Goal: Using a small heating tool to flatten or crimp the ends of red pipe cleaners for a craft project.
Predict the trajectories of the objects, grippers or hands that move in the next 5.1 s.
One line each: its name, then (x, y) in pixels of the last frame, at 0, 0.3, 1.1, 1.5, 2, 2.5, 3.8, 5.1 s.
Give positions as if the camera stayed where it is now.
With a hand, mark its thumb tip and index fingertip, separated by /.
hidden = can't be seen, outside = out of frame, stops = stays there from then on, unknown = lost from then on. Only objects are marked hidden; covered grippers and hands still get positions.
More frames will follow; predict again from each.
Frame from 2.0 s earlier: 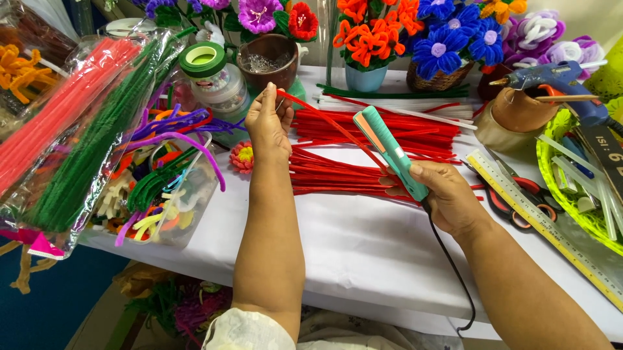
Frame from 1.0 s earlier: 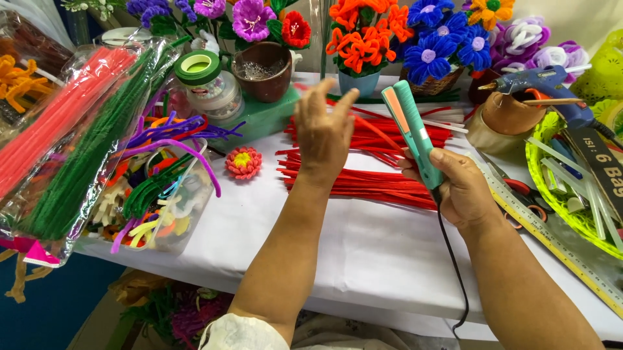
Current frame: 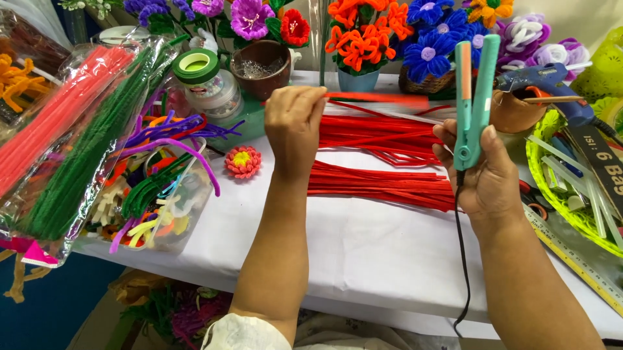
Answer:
teal mini hair straightener: (473, 103) (405, 137) (376, 163) (374, 166) (372, 169) (376, 167) (375, 166) (381, 164)
red pipe cleaner: (341, 96) (248, 64) (286, 93) (292, 95) (295, 96) (301, 93) stops
left hand: (327, 95)/(323, 89) (283, 82)/(273, 77) (293, 87)/(288, 89) (300, 88)/(293, 90) (301, 89)/(296, 91) (278, 88)/(300, 88) (304, 92)/(302, 93) (305, 92)/(303, 93)
right hand: (487, 128)/(451, 124) (422, 160)/(407, 159) (393, 177)/(383, 173) (387, 177)/(378, 175) (385, 179)/(378, 176) (386, 177)/(379, 174) (387, 177)/(380, 174) (393, 175)/(384, 175)

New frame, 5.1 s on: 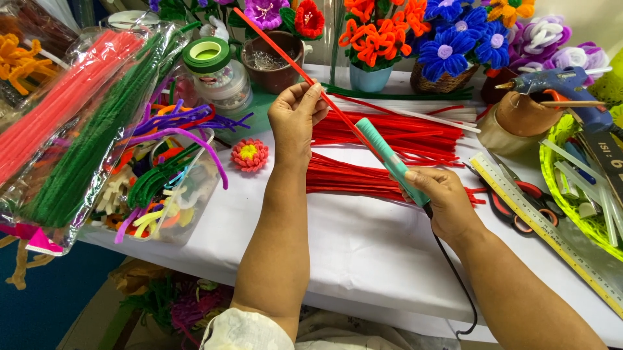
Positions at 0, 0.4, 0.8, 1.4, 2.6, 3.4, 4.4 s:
red pipe cleaner: (313, 86) (328, 88) (340, 86) (335, 95) (329, 103) (351, 108) (350, 123)
left hand: (318, 85)/(315, 85) (335, 91)/(332, 89) (348, 95)/(346, 92) (320, 83)/(325, 87) (322, 88)/(318, 84) (347, 96)/(344, 91) (335, 92)/(334, 87)

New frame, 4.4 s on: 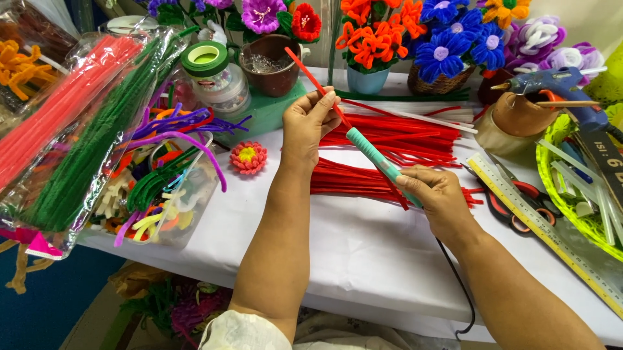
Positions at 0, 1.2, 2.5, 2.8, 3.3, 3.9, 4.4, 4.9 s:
teal mini hair straightener: (385, 166) (387, 164) (390, 160) (391, 162) (389, 164) (397, 158) (486, 111) (568, 95)
red pipe cleaner: (348, 125) (352, 123) (357, 129) (360, 133) (358, 136) (342, 130) (325, 65) (383, 180)
left hand: (332, 94)/(331, 89) (336, 96)/(333, 90) (349, 103)/(344, 98) (356, 107)/(351, 102) (353, 107)/(349, 101) (334, 101)/(331, 94) (329, 75)/(329, 65) (383, 163)/(395, 172)
right hand: (395, 179)/(389, 176) (399, 177)/(392, 173) (401, 175)/(396, 170) (402, 176)/(395, 172) (402, 178)/(395, 174) (412, 173)/(406, 171) (496, 129)/(479, 130) (573, 116)/(548, 112)

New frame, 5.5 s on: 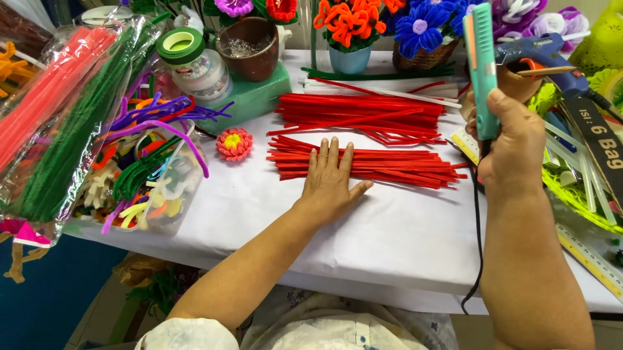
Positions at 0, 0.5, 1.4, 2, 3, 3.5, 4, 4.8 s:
teal mini hair straightener: (483, 72) (461, 83) (438, 87) (366, 143) (406, 111) (408, 107) (424, 96) (398, 116)
red pipe cleaner: hidden (347, 122) (270, 36) (271, 59) (337, 82) (390, 83) (404, 77) (382, 81)
left hand: (371, 181)/(351, 143) (325, 126)/(328, 127) (290, 52)/(289, 43) (283, 69)/(283, 62) (348, 93)/(348, 88) (381, 130)/(396, 121) (412, 165)/(409, 134) (367, 105)/(376, 105)
right hand: (494, 93)/(479, 98) (472, 100)/(457, 104) (449, 106)/(436, 112) (380, 152)/(374, 168) (425, 140)/(396, 135) (425, 139)/(402, 132) (437, 129)/(414, 116) (416, 148)/(390, 136)

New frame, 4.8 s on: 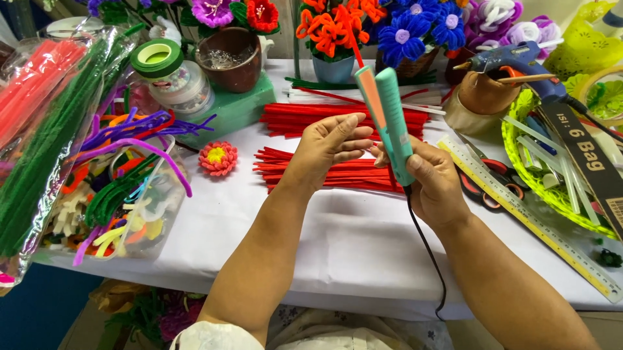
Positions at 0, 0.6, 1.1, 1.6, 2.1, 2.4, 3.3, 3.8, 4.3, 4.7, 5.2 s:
teal mini hair straightener: (388, 127) (374, 147) (367, 140) (355, 147) (355, 151) (358, 149) (377, 135) (399, 120) stops
red pipe cleaner: (371, 92) (335, 88) (248, 48) (263, 67) (276, 72) (285, 78) (308, 61) (347, 44) stops
left hand: (355, 117)/(364, 115) (363, 128)/(361, 120) (274, 63)/(271, 55) (286, 78)/(284, 73) (303, 86)/(299, 79) (308, 88)/(305, 81) (344, 143)/(343, 115) (341, 185)/(354, 161) (352, 180)/(355, 154) (372, 151)/(364, 137) (374, 176)/(373, 149)
right hand: (408, 160)/(381, 148) (399, 176)/(371, 170) (386, 160)/(371, 157) (372, 162)/(361, 167) (372, 163)/(364, 171) (375, 162)/(366, 165) (394, 150)/(385, 150) (417, 138)/(409, 144) (415, 139)/(406, 141) (409, 135)/(400, 136) (411, 135)/(404, 140)

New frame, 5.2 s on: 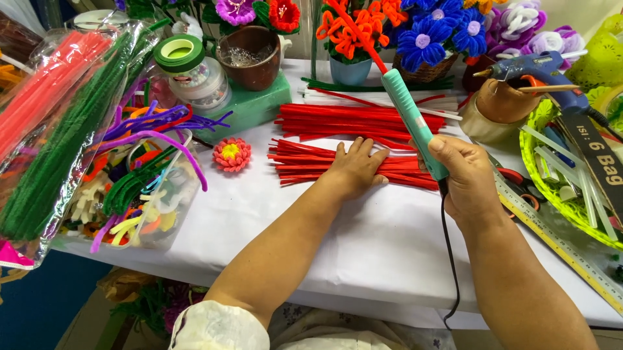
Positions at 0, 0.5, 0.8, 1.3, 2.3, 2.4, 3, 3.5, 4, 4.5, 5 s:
teal mini hair straightener: (416, 124) (392, 141) (381, 151) (372, 158) (374, 155) (372, 156) (370, 159) (364, 167) (361, 170) (361, 169) (364, 165)
red pipe cleaner: (368, 46) (315, 57) (302, 76) (289, 85) (315, 94) (315, 96) (317, 98) (304, 103) stops
left hand: (386, 179)/(386, 153) (301, 78)/(320, 76) (292, 76)/(296, 71) (284, 76)/(283, 68) (316, 84)/(311, 80) (315, 85)/(310, 81) (307, 78)/(308, 79) (282, 75)/(281, 73) (277, 76)/(274, 72) (276, 76)/(272, 72) (285, 77)/(279, 73)
right hand: (428, 139)/(421, 145) (407, 157)/(397, 155) (394, 165)/(383, 162) (389, 171)/(377, 168) (391, 170)/(380, 168) (388, 171)/(376, 169) (386, 173)/(375, 170) (382, 179)/(371, 175) (378, 182)/(368, 179) (379, 182)/(368, 178) (382, 180)/(371, 175)

